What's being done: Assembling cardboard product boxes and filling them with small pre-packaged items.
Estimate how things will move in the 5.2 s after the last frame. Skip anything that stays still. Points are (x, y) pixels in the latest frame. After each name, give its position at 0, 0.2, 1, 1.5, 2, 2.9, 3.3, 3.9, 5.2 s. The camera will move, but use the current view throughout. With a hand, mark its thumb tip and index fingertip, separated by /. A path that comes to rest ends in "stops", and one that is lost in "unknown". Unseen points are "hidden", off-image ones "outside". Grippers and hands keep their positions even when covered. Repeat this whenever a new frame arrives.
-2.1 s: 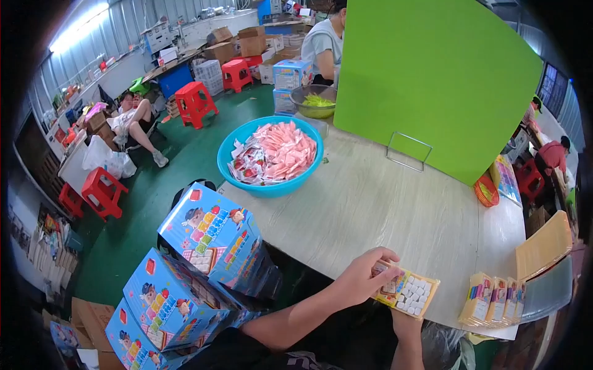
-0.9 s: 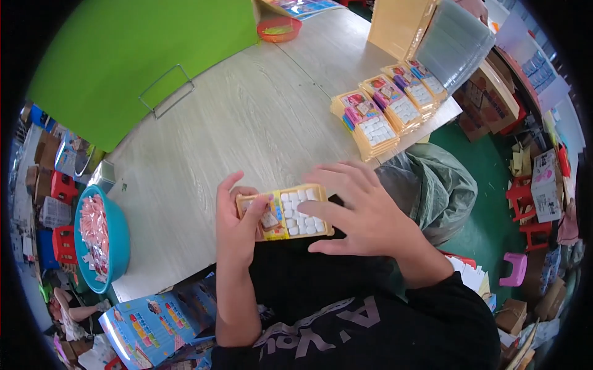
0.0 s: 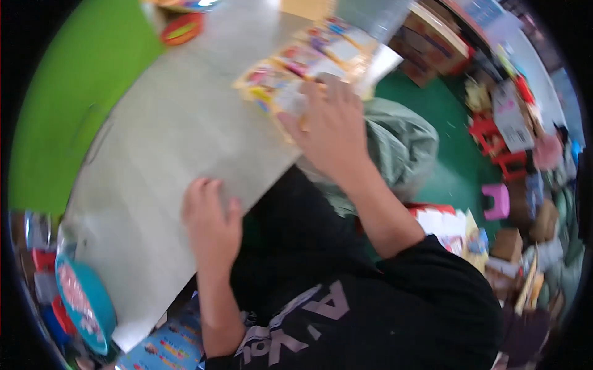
candy pack with yellow label: (278, 91) (439, 117) stops
blue printed cardboard box: (445, 231) (445, 231) (432, 245) (442, 244) (480, 201) (482, 367) outside (444, 367) outside
left hand: (231, 200)/(217, 182) (216, 198)/(201, 181) (212, 189)/(201, 176) (218, 187)/(208, 173) (244, 198)/(239, 181) (416, 340)/(431, 296) (421, 334)/(408, 278) (391, 369)/(414, 369) (174, 349)/(154, 292)
right hand: (296, 113)/(313, 89) (366, 124)/(379, 108) (450, 241)/(459, 239) (465, 237)/(469, 236) (527, 187)/(527, 176) (542, 215)/(545, 172) (489, 268)/(540, 211) (476, 315)/(511, 346) (445, 283)/(444, 331)

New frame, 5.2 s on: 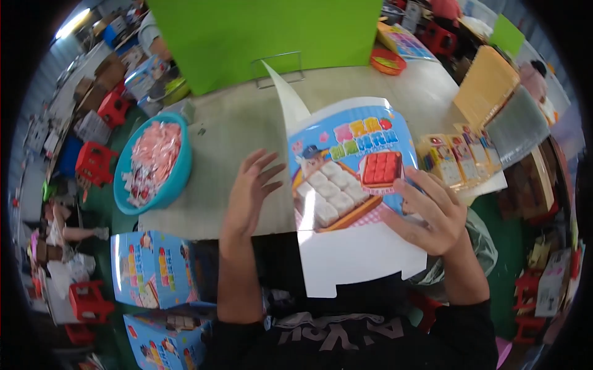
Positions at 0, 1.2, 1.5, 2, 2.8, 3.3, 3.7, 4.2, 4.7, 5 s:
blue printed cardboard box: (350, 190) (329, 174) (310, 176) (298, 177) (304, 178) (294, 169) (265, 161) (296, 152) (297, 157) (297, 158)
left hand: (252, 168)/(264, 152) (231, 161)/(252, 152) (224, 164)/(244, 152) (229, 176)/(238, 165) (229, 169)/(236, 159) (231, 152)/(246, 143) (223, 161)/(222, 131) (274, 206)/(269, 142) (275, 184)/(272, 147) (270, 178)/(266, 145)
right hand: (394, 211)/(382, 211) (399, 193)/(405, 181) (398, 164)/(398, 132) (331, 158)/(360, 124) (350, 141)/(356, 151) (336, 117)/(336, 140) (309, 124)/(311, 135) (296, 196)/(285, 134) (295, 184)/(285, 153) (290, 165)/(285, 153)

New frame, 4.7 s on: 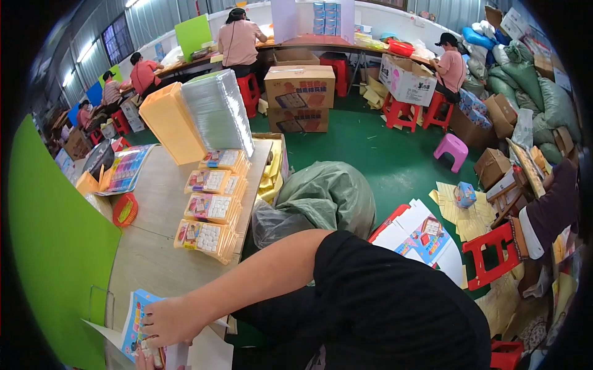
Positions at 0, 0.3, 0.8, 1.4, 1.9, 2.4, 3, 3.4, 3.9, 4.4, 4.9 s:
left hand: (177, 364)/(144, 352) (171, 364)/(143, 354) outside/(171, 362) outside/(180, 367) outside/(157, 366) (209, 369)/(164, 360) (200, 369)/(156, 363) (196, 364)/(157, 362) (186, 357)/(146, 362) (178, 357)/outside (180, 356)/(148, 369)
right hand: (186, 345)/(157, 340) (167, 342)/(157, 340) (168, 347)/(157, 347) (168, 344)/(155, 349) (172, 344)/(157, 348) (246, 339)/(230, 343) (247, 341)/(231, 344) (252, 349)/(235, 354) (253, 353)/(234, 358) (251, 356)/(233, 359) (257, 356)/(241, 362)

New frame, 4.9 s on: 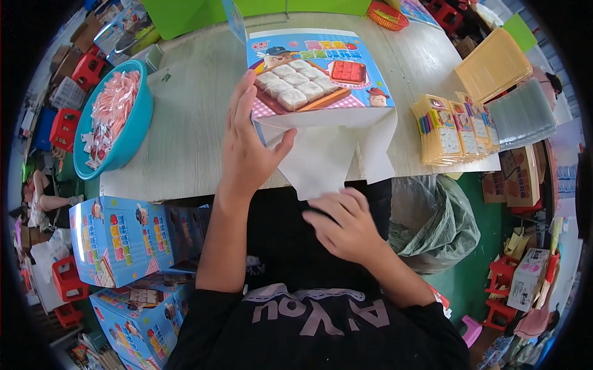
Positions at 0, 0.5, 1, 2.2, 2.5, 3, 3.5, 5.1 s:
blue printed cardboard box: (321, 94) (325, 99) (326, 99) (329, 105) (327, 102) (320, 94) (324, 94) (332, 92)
left hand: (289, 125)/(256, 84) (277, 125)/(259, 83) (281, 125)/(262, 85) (281, 140)/(259, 97) (278, 140)/(251, 98) (278, 139)/(251, 95) (304, 138)/(252, 89) (322, 133)/(261, 87)
right hand: (324, 221)/(314, 208) (361, 171)/(378, 111) (343, 136)/(372, 108) (336, 198)/(343, 180) (334, 185)/(345, 174) (345, 158)/(388, 117) (342, 142)/(378, 110) (342, 137)/(372, 110)

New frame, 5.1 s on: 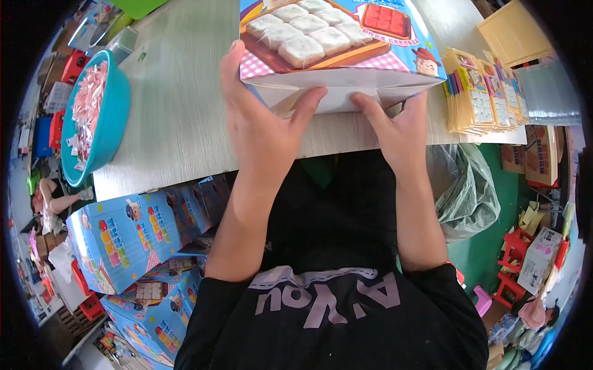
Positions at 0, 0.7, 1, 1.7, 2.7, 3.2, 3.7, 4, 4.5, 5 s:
candy pack with yellow label: (475, 91) (475, 91) (475, 91) (475, 91) (460, 130) (439, 167) (429, 127) (423, 123) (373, 69) outside
blue printed cardboard box: (335, 44) (331, 46) (326, 50) (274, 27) (274, 27) (274, 27) (274, 27) (274, 27) (274, 27) (278, 32)
stack of yellow candy packs: (465, 94) (465, 94) (465, 94) (465, 94) (457, 134) (439, 142) (425, 108) (417, 104) (443, 90) outside
left hand: (326, 95)/(237, 48) (303, 105)/(251, 72) (200, 108)/(183, 84) (375, 198)/(377, 167) (455, 118)/(436, 88) (415, 163)/(410, 90) (409, 135)/(379, 84) (412, 132)/(382, 82) (414, 171)/(393, 118) (220, 59)/(211, 40)
right hand: (351, 98)/(388, 65) (345, 112)/(370, 82) (355, 134)/(352, 116) (484, 153)/(480, 145) (470, 149)/(461, 140) (437, 180)/(465, 139) (441, 140)/(456, 85) (426, 135)/(421, 77) (442, 127)/(447, 67) (261, 28)/outside

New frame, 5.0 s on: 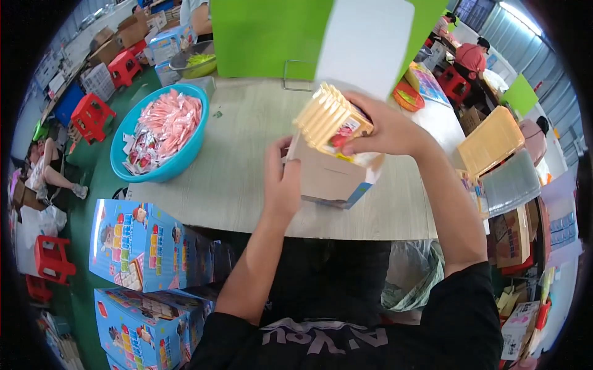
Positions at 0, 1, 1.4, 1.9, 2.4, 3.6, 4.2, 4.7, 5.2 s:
blue printed cardboard box: (338, 153) (354, 153) (356, 153) (351, 149) stops
stack of yellow candy packs: (332, 122) (327, 148) (327, 147) (329, 145) (347, 147) stops
stack of yellow candy packs: (458, 202) (458, 202) (458, 202) (458, 202) (458, 202) (425, 217) (414, 210) (413, 210) (419, 213)
left hand: (299, 155)/(293, 138) (309, 156)/(312, 146) (311, 158)/(313, 146) (305, 151)/(306, 140) (377, 229)/(374, 205) (415, 216)/(406, 194) (406, 228)/(399, 183) (406, 226)/(399, 178) (408, 231)/(400, 187)
right hand: (341, 153)/(331, 100) (332, 168)/(331, 155) (345, 176)/(335, 143) (344, 165)/(339, 137) (500, 208)/(496, 209) (436, 232)/(452, 208) (420, 230)/(422, 193) (411, 231)/(412, 191) (420, 233)/(419, 197)

